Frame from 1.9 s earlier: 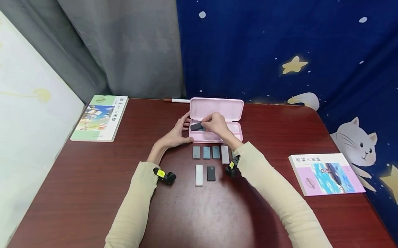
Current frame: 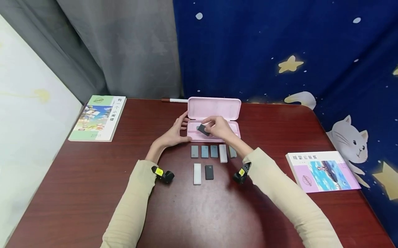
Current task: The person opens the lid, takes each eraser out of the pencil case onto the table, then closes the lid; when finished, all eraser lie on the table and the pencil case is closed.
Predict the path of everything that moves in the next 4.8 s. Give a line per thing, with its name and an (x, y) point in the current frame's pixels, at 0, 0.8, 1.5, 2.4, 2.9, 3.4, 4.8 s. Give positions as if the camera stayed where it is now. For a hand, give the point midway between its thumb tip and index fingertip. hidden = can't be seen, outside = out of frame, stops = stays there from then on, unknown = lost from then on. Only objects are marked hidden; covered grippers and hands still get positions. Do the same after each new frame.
black eraser: (204, 130) (216, 157) (221, 169) stops
right hand: (200, 127) (213, 152) (218, 166) (217, 168) (217, 168) (219, 165) (201, 124)

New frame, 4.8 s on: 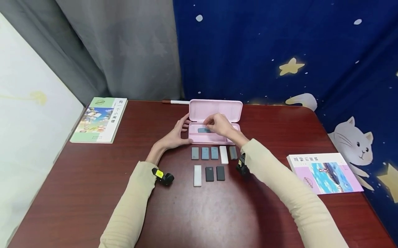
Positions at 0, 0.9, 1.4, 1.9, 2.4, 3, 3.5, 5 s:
blue-grey eraser: (203, 130) (202, 130) (204, 128) (206, 126) (213, 129) (222, 144) (229, 164) (231, 173)
right hand: (202, 125) (198, 129) (198, 126) (201, 121) (209, 125) (219, 140) (226, 160) (236, 162)

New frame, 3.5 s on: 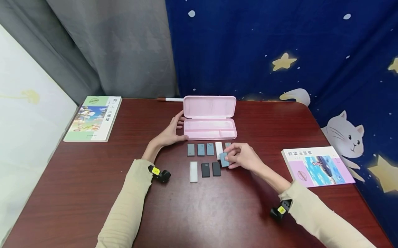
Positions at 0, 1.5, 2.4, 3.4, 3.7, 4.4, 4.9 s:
pink pencil case: (210, 119) (210, 119) (210, 119) (210, 126) stops
blue-grey eraser: (225, 160) (227, 169) stops
left hand: (182, 124) (181, 121) (181, 117) (181, 120) (181, 121) (189, 125) (195, 124)
right hand: (222, 156) (231, 158) (231, 117) (230, 119) (231, 120) (224, 122) (215, 123)

